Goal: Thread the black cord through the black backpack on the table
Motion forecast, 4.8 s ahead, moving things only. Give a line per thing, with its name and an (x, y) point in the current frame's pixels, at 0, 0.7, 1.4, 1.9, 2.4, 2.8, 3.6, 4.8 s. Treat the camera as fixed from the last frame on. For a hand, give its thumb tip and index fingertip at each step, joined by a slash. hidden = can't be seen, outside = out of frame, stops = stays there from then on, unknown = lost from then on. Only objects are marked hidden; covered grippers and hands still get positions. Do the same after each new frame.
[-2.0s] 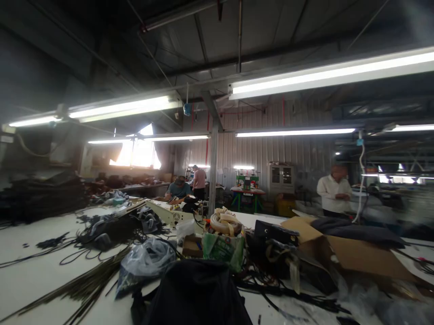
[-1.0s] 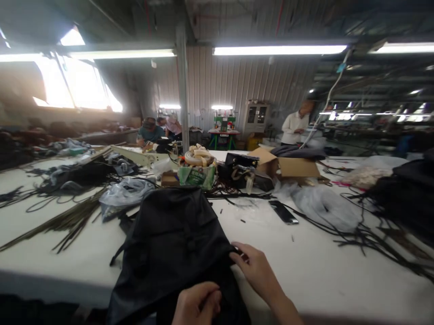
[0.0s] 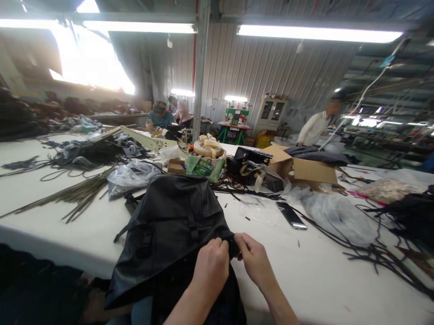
black cord: (232, 240) (235, 243) (297, 222) (298, 231) (276, 238) (258, 243) (258, 243) hidden
left hand: (221, 247)/(228, 255) (223, 247)/(230, 252) (215, 284)/(219, 275) (185, 254)/(209, 264) (211, 256)/(216, 253) (211, 258)/(219, 254) (219, 253)/(218, 257) unknown
right hand: (235, 234)/(232, 244) (238, 235)/(230, 240) (358, 199)/(358, 209) (333, 197)/(340, 190) (223, 242)/(215, 248) (225, 247)/(218, 252) (221, 250)/(208, 250) unknown

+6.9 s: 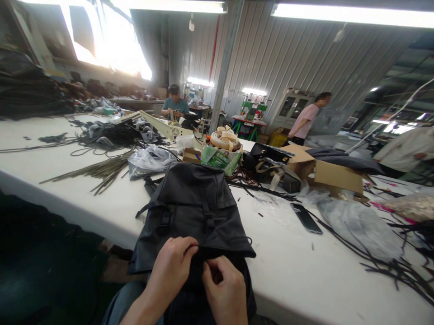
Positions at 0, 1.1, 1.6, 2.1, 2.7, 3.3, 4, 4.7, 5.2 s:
black backpack: (193, 227) (205, 223) stops
black cord: (203, 260) (206, 240) (207, 237) (203, 242) (202, 227) (194, 222) stops
left hand: (192, 247)/(198, 249) (187, 206)/(187, 204) (178, 221)/(176, 212) (178, 227)/(176, 231) (202, 228)/(200, 228) (193, 228)/(195, 223) (197, 220)/(200, 218) (197, 213)/(199, 210) (195, 214)/(198, 212)
right hand: (207, 264)/(205, 274) (210, 228)/(207, 233) (209, 232)/(205, 239) (206, 235)/(201, 242) (203, 231)/(195, 229) (192, 234)/(186, 233) (192, 239)/(186, 239) (192, 236)/(187, 232) (190, 239)/(188, 241)

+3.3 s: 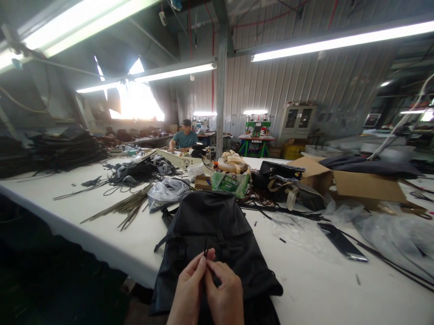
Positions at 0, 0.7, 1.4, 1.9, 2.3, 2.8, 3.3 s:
left hand: (205, 259)/(208, 253) (207, 249)/(212, 248) (206, 242)/(209, 240) (205, 243)/(209, 241) (204, 244)/(209, 242) (202, 243)/(207, 243) (202, 231)/(204, 235)
right hand: (206, 266)/(201, 265) (206, 272)/(200, 271) (204, 267)/(200, 264) (203, 271)/(202, 274) (202, 273)/(203, 278) (202, 273)/(203, 280) (198, 270)/(194, 269)

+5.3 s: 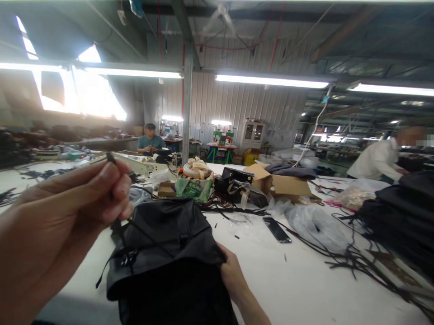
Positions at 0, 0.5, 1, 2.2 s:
black backpack: (170, 257) (188, 259) (184, 256) (184, 256)
black cord: hidden (158, 236) (172, 235) (173, 238)
right hand: (212, 262)/(206, 240) (226, 236)/(223, 227) (177, 252)/(186, 227) (180, 252)/(174, 237)

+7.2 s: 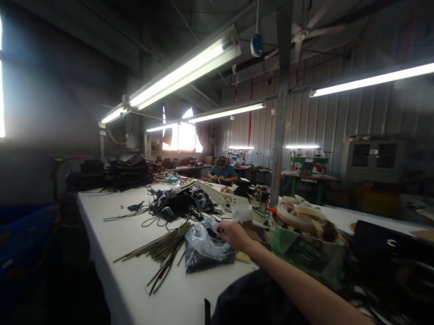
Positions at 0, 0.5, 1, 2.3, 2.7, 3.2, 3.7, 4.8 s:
small black cord lock: (218, 230) (263, 301) outside outside outside hidden hidden outside
right hand: (215, 233)/(217, 231) outside unknown

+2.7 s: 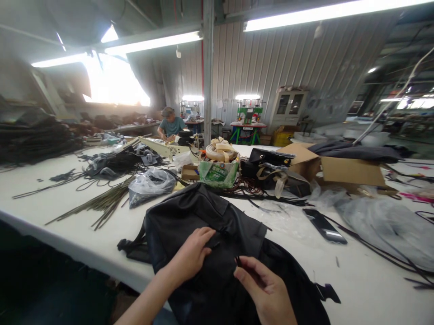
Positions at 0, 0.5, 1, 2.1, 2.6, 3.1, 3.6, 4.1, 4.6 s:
black cord: (237, 262) (235, 262) (236, 263) (226, 263) (226, 270) (223, 276) (224, 267) (234, 265) (212, 267)
small black cord lock: (216, 246) hidden hidden (219, 264) (207, 269) (210, 275) (206, 273) (198, 271) (199, 270)
left hand: (207, 252)/(218, 234) (209, 259)/(220, 255) (204, 256)/(216, 255) (223, 271)/(227, 260) (204, 274)/(208, 261) (207, 281)/(211, 267) (204, 275)/(207, 264) (198, 274)/(200, 262) (196, 274)/(200, 261)
right hand: (236, 267)/(235, 260) (235, 266)/(231, 261) (236, 265)/(230, 260) (227, 261)/(221, 258) (226, 272)/(222, 273) (223, 278)/(220, 276) (228, 269)/(224, 264) (234, 248)/(230, 250) (220, 268)/(211, 259)

